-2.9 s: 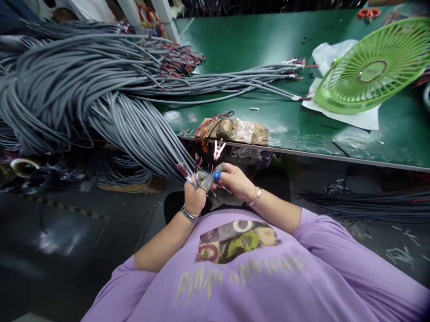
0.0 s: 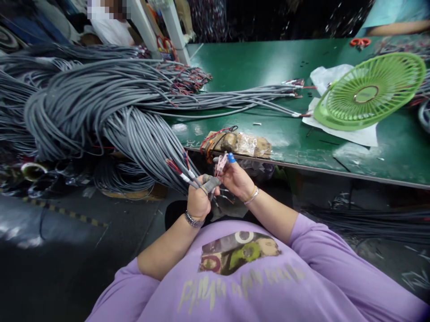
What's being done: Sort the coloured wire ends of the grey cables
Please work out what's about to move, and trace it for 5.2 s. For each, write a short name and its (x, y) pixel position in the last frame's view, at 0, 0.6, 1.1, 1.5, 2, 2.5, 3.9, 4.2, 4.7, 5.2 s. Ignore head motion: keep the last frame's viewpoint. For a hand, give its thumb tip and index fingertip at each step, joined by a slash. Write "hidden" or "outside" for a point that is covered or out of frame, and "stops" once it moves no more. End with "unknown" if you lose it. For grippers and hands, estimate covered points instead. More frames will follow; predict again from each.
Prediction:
bunch of grey cables with coloured wire ends: (195, 182) (197, 194) (205, 188) (199, 189) (194, 190) (193, 190) (191, 189) (194, 182) (198, 179) (195, 186)
left hand: (218, 179)/(214, 189) (217, 190)/(215, 198) (224, 194)/(221, 196) (222, 193)/(220, 199) (214, 187)/(214, 192) (211, 184)/(211, 190) (212, 187)/(212, 192) (217, 181)/(216, 186) (221, 180)/(218, 188) (218, 184)/(218, 189)
right hand: (229, 151)/(220, 162) (222, 186)/(220, 184) (217, 190)/(218, 186) (218, 187)/(222, 187) (219, 183)/(222, 185) (219, 187)/(224, 187) (228, 167)/(227, 172) (229, 152)/(219, 166) (230, 149)/(216, 160) (229, 152)/(216, 161)

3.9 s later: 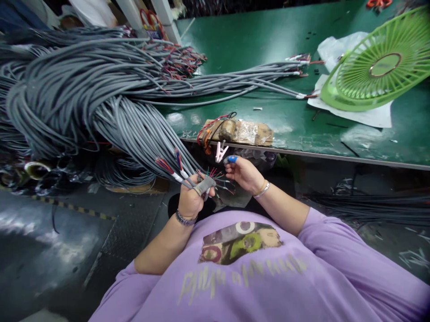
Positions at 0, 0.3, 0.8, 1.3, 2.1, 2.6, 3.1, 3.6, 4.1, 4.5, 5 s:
bunch of grey cables with coloured wire ends: (189, 182) (192, 175) (197, 171) (193, 178) (196, 173) (191, 178) (194, 174) (192, 175) (196, 174) (192, 177) (193, 176)
left hand: (212, 179)/(211, 184) (216, 173)/(216, 177) (220, 171)/(218, 179) (217, 176)/(218, 181) (218, 168)/(217, 174) (216, 172)/(217, 177) (217, 168)/(217, 173) (218, 170)/(218, 175) (219, 170)/(218, 177) (218, 172)/(217, 178) (216, 170)/(218, 174)
right hand: (227, 157)/(227, 162) (227, 141)/(217, 156) (229, 138)/(214, 150) (228, 141)/(215, 152) (225, 140)/(218, 150) (225, 142)/(216, 151) (223, 141)/(217, 150) (223, 140)/(217, 151) (224, 140)/(217, 151) (229, 140)/(215, 152) (228, 146)/(223, 157)

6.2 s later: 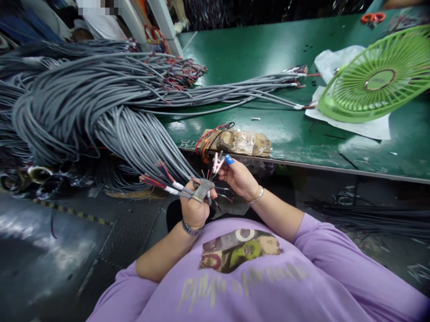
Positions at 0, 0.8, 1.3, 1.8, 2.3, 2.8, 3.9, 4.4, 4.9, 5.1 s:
bunch of grey cables with coloured wire ends: (184, 191) (193, 187) (193, 195) (196, 191) (192, 189) (191, 184) (190, 186) (193, 186) (191, 190) (196, 193)
left hand: (207, 182)/(210, 187) (213, 180)/(213, 185) (212, 188)/(212, 194) (217, 188)/(216, 196) (214, 186)/(215, 191) (215, 177)/(217, 181) (213, 179)/(215, 183) (214, 180)/(214, 186) (213, 186)/(214, 190) (218, 191)/(216, 183)
right hand: (225, 156)/(220, 165) (224, 150)/(214, 159) (218, 177)/(220, 180) (218, 182)/(218, 183) (221, 176)/(226, 180) (224, 148)/(214, 163) (226, 153)/(217, 166) (227, 148)/(214, 161) (236, 157)/(227, 168) (244, 162)/(240, 170)

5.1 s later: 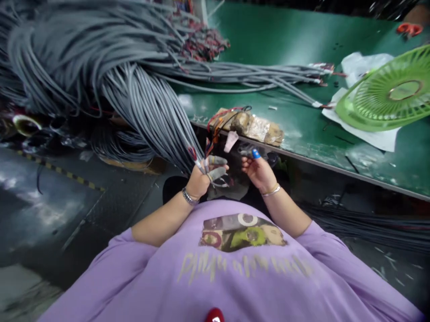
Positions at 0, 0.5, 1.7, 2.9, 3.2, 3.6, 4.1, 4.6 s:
bunch of grey cables with coloured wire ends: (202, 168) (194, 176) (182, 180) (204, 175) (200, 171) (196, 171) (196, 170) (200, 161)
left hand: (225, 170)/(223, 164) (218, 178)/(218, 171) (199, 176)/(208, 169) (225, 180)/(221, 179) (222, 172)/(218, 176) (218, 166)/(216, 171) (217, 166)/(214, 172) (224, 165)/(218, 170)
right hand: (253, 149)/(246, 156) (247, 172)/(246, 169) (224, 184)/(222, 183) (216, 170)/(221, 169) (220, 166)/(224, 167) (221, 166)/(225, 168) (233, 158)/(229, 165) (231, 141)/(225, 151)

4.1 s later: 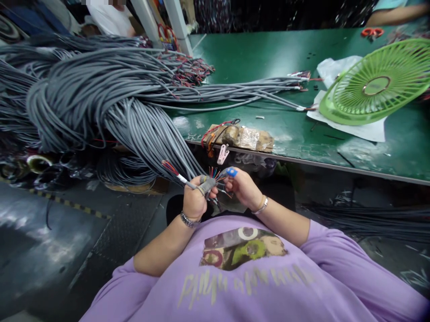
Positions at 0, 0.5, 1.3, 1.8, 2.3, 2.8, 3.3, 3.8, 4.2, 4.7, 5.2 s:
bunch of grey cables with coloured wire ends: (194, 185) (197, 176) (198, 174) (196, 178) (197, 174) (197, 176) (195, 179) (197, 178) (195, 181) (196, 179) (197, 178)
left hand: (215, 179)/(213, 184) (221, 176)/(216, 182) (222, 175)/(217, 181) (220, 174)/(218, 179) stops
right hand: (228, 169)/(227, 176) (224, 153)/(221, 162) (234, 141)/(218, 156) (230, 146)/(221, 158) (229, 141)/(220, 154) (231, 142)/(220, 153) (228, 146)/(221, 154) (229, 143)/(221, 154) (228, 145)/(221, 154) (229, 143)/(219, 156) (228, 142)/(219, 152)

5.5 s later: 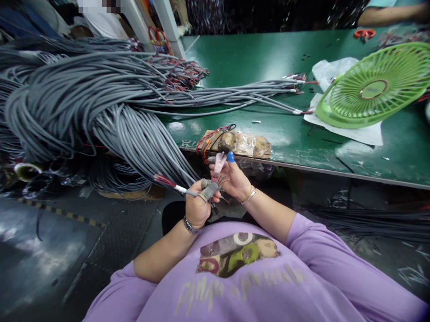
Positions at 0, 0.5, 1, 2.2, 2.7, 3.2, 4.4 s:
bunch of grey cables with coloured wire ends: (191, 193) (191, 193) (193, 191) (193, 192) (193, 201) (202, 199) (191, 189)
left hand: (216, 184)/(215, 190) (215, 183)/(214, 186) (215, 182)/(215, 186) (214, 182)/(214, 186) (213, 191)/(212, 196) (224, 197)/(219, 205) (213, 180)/(213, 184)
right hand: (227, 149)/(214, 160) (228, 154)/(218, 166) (226, 149)/(216, 161) (224, 151)/(217, 162) (221, 171)/(217, 183) (214, 188)/(219, 190) (224, 155)/(219, 170)

